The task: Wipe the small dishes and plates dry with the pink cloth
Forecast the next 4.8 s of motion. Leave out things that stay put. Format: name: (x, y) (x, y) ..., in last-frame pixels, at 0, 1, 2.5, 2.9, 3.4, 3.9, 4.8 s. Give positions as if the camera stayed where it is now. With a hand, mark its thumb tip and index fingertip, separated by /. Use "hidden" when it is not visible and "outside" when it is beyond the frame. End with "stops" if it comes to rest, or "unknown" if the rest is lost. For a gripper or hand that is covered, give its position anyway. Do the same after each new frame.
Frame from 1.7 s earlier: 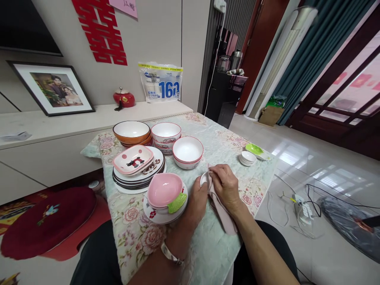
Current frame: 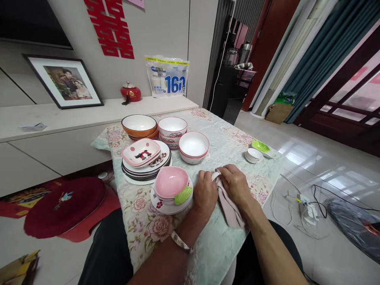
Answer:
left hand: (210, 180)/(214, 179) (210, 178)/(214, 179) (209, 180)/(215, 179) (206, 176)/(210, 174) (209, 179)/(214, 177) (210, 179)/(208, 171) (210, 169)/(213, 163)
right hand: (220, 174)/(215, 174) (220, 174)/(215, 172) (222, 174)/(216, 171) (215, 174)/(216, 182) (220, 172)/(217, 173) (226, 173)/(223, 178) (218, 176)/(215, 178)

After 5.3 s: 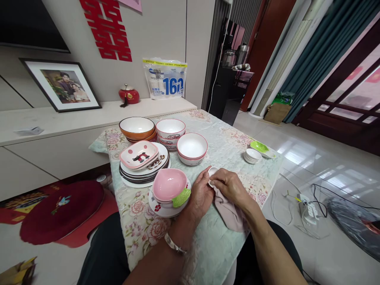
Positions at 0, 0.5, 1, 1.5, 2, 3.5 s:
left hand: (210, 171)/(211, 166) (212, 173)/(211, 167) (206, 171)/(209, 169) (206, 181)/(210, 172) (207, 182)/(213, 181) (209, 180)/(212, 180)
right hand: (213, 180)/(210, 183) (213, 177)/(210, 176) (227, 171)/(222, 169) (216, 177)/(216, 183) (220, 175)/(214, 173) (218, 176)/(213, 175)

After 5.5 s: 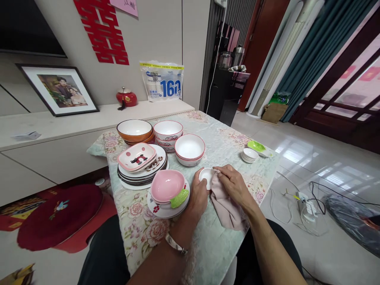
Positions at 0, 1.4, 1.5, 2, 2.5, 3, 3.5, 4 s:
left hand: (208, 180)/(206, 168) (204, 170)/(208, 167) (201, 170)/(206, 167) (211, 184)/(211, 170) (208, 184)/(213, 180) (204, 178)/(208, 178) (207, 179)/(211, 180) (206, 182)/(211, 182)
right hand: (220, 173)/(213, 173) (213, 183)/(207, 188) (215, 181)/(210, 184) (216, 175)/(210, 172) (218, 176)/(210, 174) (214, 175)/(213, 182) (216, 175)/(213, 176) (217, 176)/(211, 175)

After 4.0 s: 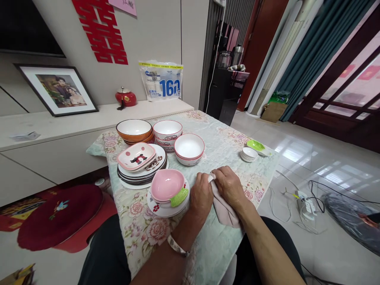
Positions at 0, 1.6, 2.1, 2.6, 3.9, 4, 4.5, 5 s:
left hand: (206, 181)/(211, 181) (206, 178)/(206, 170) unknown
right hand: (216, 175)/(211, 174) (220, 171)/(221, 171) (211, 174)/(208, 173) (213, 177)/(211, 180) (216, 172)/(211, 173) (214, 174)/(212, 178) (218, 175)/(211, 175) (215, 176)/(213, 180)

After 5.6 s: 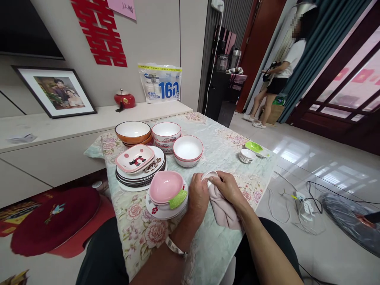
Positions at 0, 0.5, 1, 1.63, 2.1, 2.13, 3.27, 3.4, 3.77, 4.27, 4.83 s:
right hand: (212, 176)/(212, 182) (212, 176)/(213, 182) (214, 175)/(212, 179) (214, 176)/(212, 178) (220, 173)/(219, 182) (219, 173)/(217, 180) (209, 181)/(205, 183) (213, 183)/(208, 186) (219, 173)/(214, 171) (217, 177)/(211, 176) (212, 178)/(211, 182)

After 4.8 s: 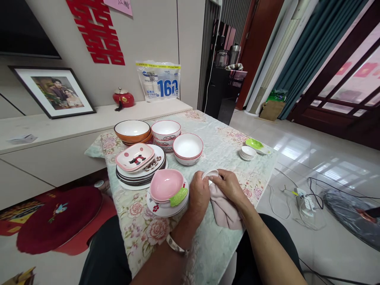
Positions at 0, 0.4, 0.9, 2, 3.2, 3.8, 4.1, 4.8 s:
left hand: (205, 178)/(207, 178) (204, 178)/(207, 178) (204, 181)/(209, 180) (205, 181)/(209, 180) (202, 177)/(205, 176) (211, 182)/(210, 167) unknown
right hand: (212, 175)/(211, 180) (214, 175)/(213, 178) (217, 173)/(212, 169) (217, 175)/(212, 172) (210, 177)/(211, 183) (213, 174)/(212, 174) (210, 176)/(206, 176) (208, 179)/(203, 181)

